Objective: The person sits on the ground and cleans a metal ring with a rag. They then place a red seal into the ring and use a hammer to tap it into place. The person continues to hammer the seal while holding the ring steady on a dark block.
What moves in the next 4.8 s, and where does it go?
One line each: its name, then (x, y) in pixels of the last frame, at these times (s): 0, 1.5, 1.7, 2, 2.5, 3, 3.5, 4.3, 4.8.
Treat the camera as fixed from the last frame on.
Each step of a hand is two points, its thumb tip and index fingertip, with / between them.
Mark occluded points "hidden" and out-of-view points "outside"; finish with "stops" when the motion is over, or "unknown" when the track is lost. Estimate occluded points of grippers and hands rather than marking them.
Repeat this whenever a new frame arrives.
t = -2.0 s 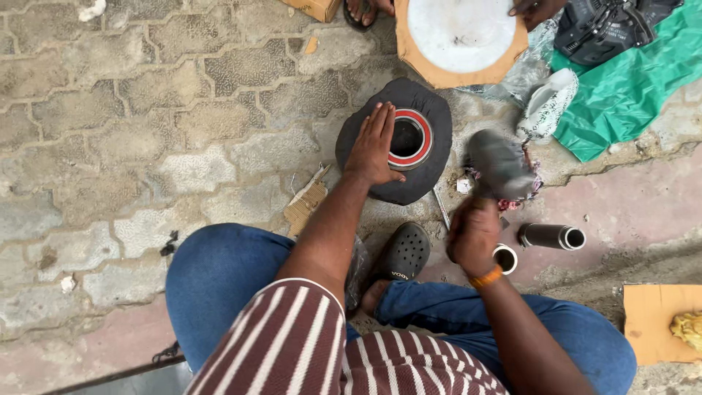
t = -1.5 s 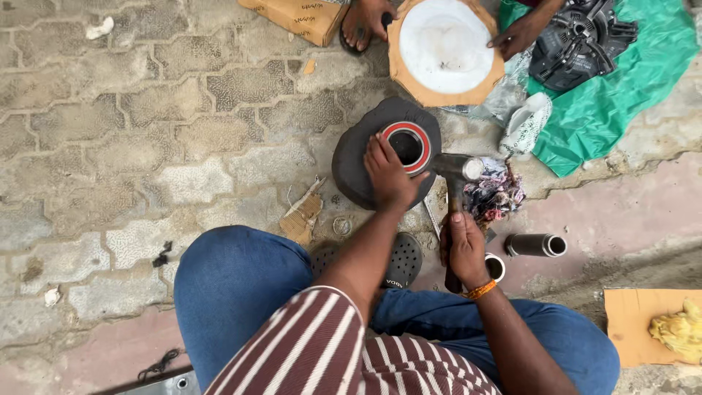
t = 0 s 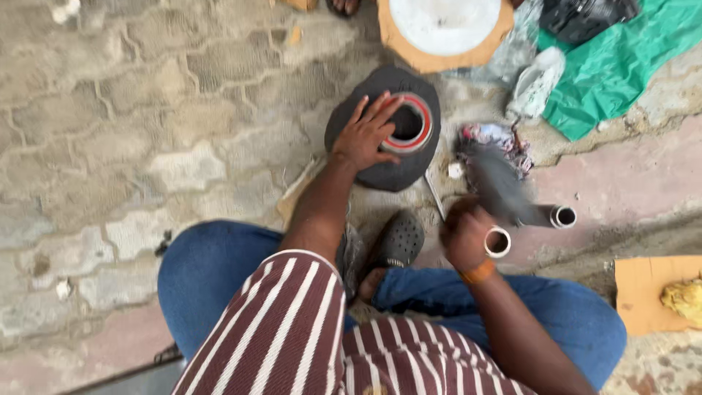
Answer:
hammer: (491, 195) (646, 224) (434, 176) (482, 173) (445, 178) (652, 183) (457, 175) (479, 168) (480, 159)
left hand: (395, 163)/(384, 137) (378, 159)/(374, 130) (402, 155)/(387, 136) (413, 157)/(393, 139) (392, 158)/(386, 135) (401, 158)/(398, 119) (407, 155)/(399, 133) (398, 153)/(396, 123) (396, 154)/(395, 126)
right hand: (464, 212)/(462, 209) (589, 235)/(546, 216) (442, 196)/(438, 207) (481, 199)/(472, 207) (444, 195)/(443, 196) (594, 208)/(551, 202) (454, 188)/(448, 196) (479, 182)/(467, 200) (468, 174)/(454, 178)

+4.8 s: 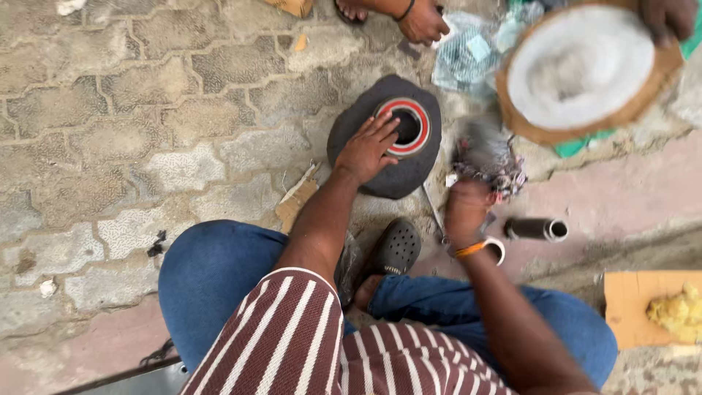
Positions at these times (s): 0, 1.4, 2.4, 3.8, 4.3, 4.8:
hammer: (478, 170) (550, 197) (452, 174) (612, 230) (454, 194) (482, 156)
left hand: (396, 163)/(396, 135) (398, 170)/(390, 107) (396, 164)/(388, 106) (382, 163)/(385, 122) (411, 159)/(396, 126) (404, 164)/(397, 137)
right hand: (467, 184)/(453, 188) (510, 198)/(485, 190) (456, 185)/(448, 203) (553, 240)/(521, 209) (456, 210)/(452, 227) (484, 179)/(471, 194)

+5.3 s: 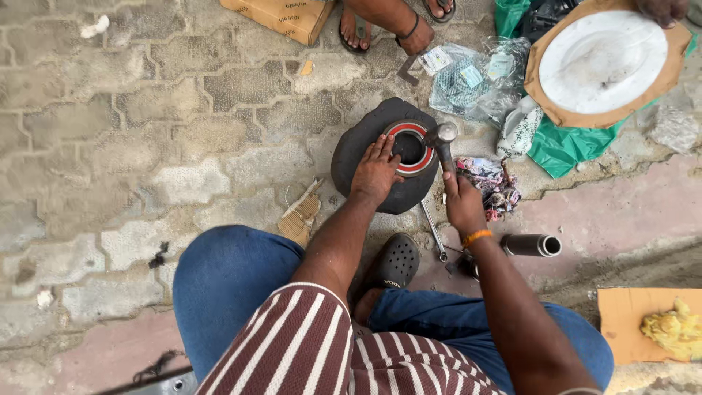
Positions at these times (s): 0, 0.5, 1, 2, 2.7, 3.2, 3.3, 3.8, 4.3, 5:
hammer: (446, 158) (442, 178) (437, 180) (423, 194) (456, 200) (430, 191) (437, 195) (436, 177) (423, 132) (402, 168)
left hand: (402, 181)/(396, 156) (402, 181)/(397, 155) (400, 180)/(395, 152) (392, 178)/(398, 147) (387, 192)/(389, 169) (387, 190)/(391, 170) (387, 190)/(391, 172) (388, 191)/(391, 173) (389, 188)/(397, 165) (389, 189)/(366, 154)
right hand: (446, 168)/(449, 183) (451, 187)/(447, 202) (441, 196)/(440, 212) (429, 215)/(431, 230) (460, 222)/(450, 235) (436, 213)/(435, 225) (438, 215)/(438, 225) (440, 188)/(443, 201) (426, 143)/(436, 158) (403, 183)/(412, 189)

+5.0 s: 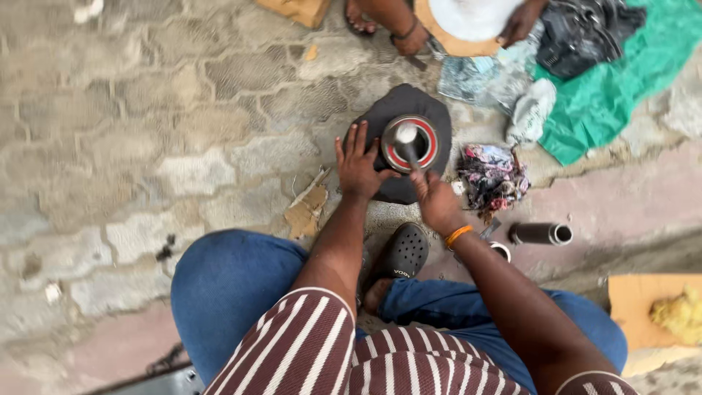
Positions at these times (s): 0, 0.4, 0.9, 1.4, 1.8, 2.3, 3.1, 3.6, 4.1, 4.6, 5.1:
metal ring with red seal: (409, 144) (406, 142) (400, 143) (397, 143) (391, 140) (379, 137) (391, 137) (415, 149) (558, 230) (589, 290) (598, 291)
hammer: (412, 157) (422, 183) (443, 144) (444, 132) (468, 193) (436, 191) (437, 197) stops
left hand: (398, 178)/(374, 142) (396, 175)/(376, 131) (392, 176)/(395, 148) (388, 175)/(392, 149) (381, 172)/(385, 145) (375, 172)/(369, 143) (415, 142)/(403, 147) (414, 127)/(425, 132) (543, 211)/(558, 212) (595, 251)/(618, 259) (608, 286)/(631, 297)
right hand: (413, 173)/(422, 178) (430, 200)/(435, 214) (446, 164)/(449, 179) (450, 145)/(445, 165) (449, 193)/(448, 201) (438, 210)/(443, 186) (418, 219)/(421, 202) (455, 205)/(452, 188) (581, 279)/(585, 187) (541, 355)/(676, 290) outside/(587, 263)

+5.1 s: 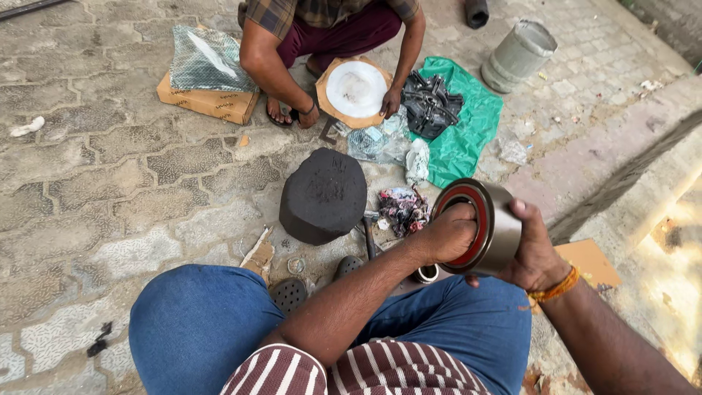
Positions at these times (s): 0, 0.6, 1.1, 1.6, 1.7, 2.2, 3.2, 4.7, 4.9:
metal ring with red seal: (476, 227) (464, 224) (339, 189) (295, 211) (299, 212) (304, 207) (310, 198) (314, 193) (316, 192)
left hand: (483, 227)/(499, 231) (471, 223)/(483, 228) (341, 189)/(348, 179) (297, 197)/(301, 189) (300, 198)/(303, 190) (311, 197)/(313, 192) (293, 200)/(303, 177) (334, 217)/(330, 178) (333, 221)/(336, 184)
right hand: (519, 207)/(463, 211) (487, 237)/(455, 204) (381, 242)/(374, 243) (358, 275)/(359, 259) (360, 275)/(360, 261) (365, 277)/(362, 260) (359, 284)/(354, 264) (356, 291)/(352, 272) (356, 291)/(352, 272)

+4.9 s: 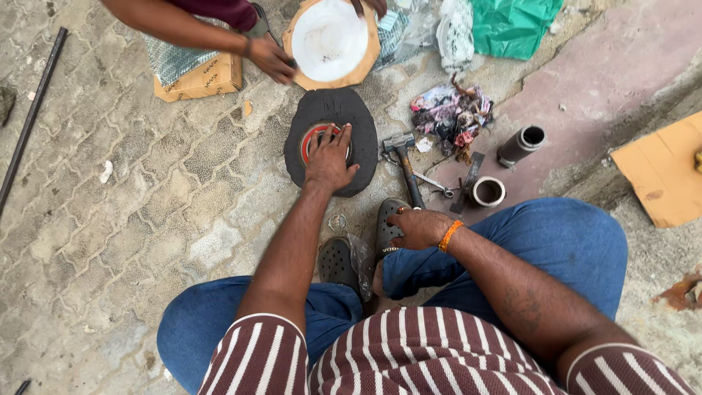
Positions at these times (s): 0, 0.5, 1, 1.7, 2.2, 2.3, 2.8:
left hand: (355, 169)/(345, 126) (353, 174)/(350, 143) (357, 164)/(343, 126) (347, 173)/(344, 171) (354, 173)/(353, 143) (354, 172)/(351, 148) (333, 143)/(343, 140)

